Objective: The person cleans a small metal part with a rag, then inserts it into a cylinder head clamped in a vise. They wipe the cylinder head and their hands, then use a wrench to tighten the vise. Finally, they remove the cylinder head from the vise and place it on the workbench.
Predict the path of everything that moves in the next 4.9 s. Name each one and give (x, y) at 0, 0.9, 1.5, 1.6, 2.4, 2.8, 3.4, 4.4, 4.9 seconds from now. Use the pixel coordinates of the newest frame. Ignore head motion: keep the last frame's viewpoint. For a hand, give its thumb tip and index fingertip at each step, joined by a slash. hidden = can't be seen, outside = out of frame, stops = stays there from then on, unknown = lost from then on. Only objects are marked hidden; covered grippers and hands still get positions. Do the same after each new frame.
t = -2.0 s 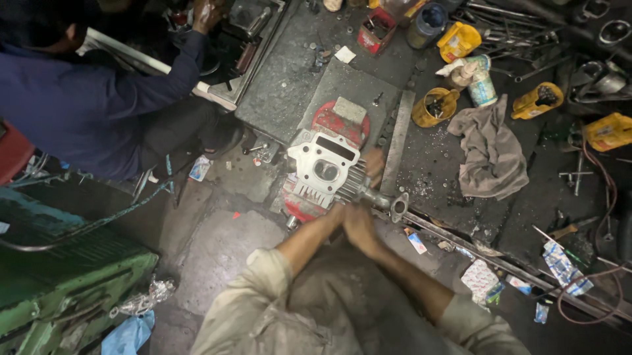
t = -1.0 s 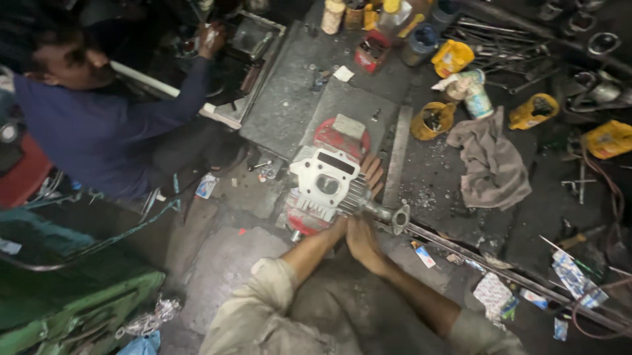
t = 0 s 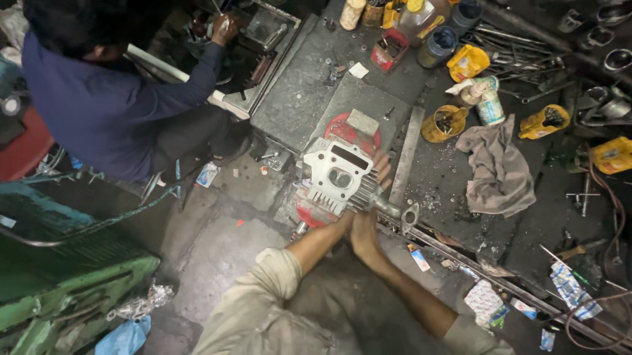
thin metal valve stem with dark sleeve: hidden hidden (377, 208) (374, 212) (373, 211) (371, 209) (390, 208) hidden hidden
left hand: (364, 185)/(377, 183) (366, 211)/(374, 205) (354, 228)/(366, 233) (357, 228)/(368, 232) (337, 226)/(349, 228) (333, 223)/(345, 224) (340, 222)/(352, 224) (362, 185)/(379, 186) (364, 186)/(380, 186)
right hand: (356, 209)/(363, 187) (372, 184)/(393, 162) (380, 214)/(380, 208) (379, 215)/(377, 211) (373, 219)/(369, 214) (373, 218)/(369, 212) (389, 211)/(392, 204) (367, 180)/(373, 162) (370, 173)/(386, 151)

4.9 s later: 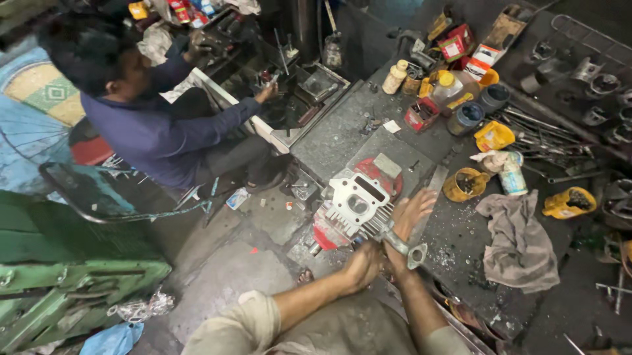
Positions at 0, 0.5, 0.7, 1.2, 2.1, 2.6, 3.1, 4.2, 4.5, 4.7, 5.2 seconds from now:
left hand: (379, 230)/(396, 234) (380, 232)/(394, 236) (384, 212)/(400, 216) (381, 214)/(398, 216) (377, 224)/(395, 220) (377, 221)/(396, 219) (381, 216)/(397, 206) (380, 233)/(397, 235) (383, 224)/(398, 227) (381, 235)/(393, 237) (379, 232)/(399, 234)
right hand: (388, 217)/(406, 199) (398, 213)/(423, 197) (367, 237)/(374, 221) (367, 239)/(371, 226) (368, 234)/(377, 219) (366, 239)/(378, 221) (367, 244)/(371, 237) (364, 234)/(391, 213) (369, 242)/(374, 235) (382, 222)/(385, 215) (383, 221)/(395, 207)

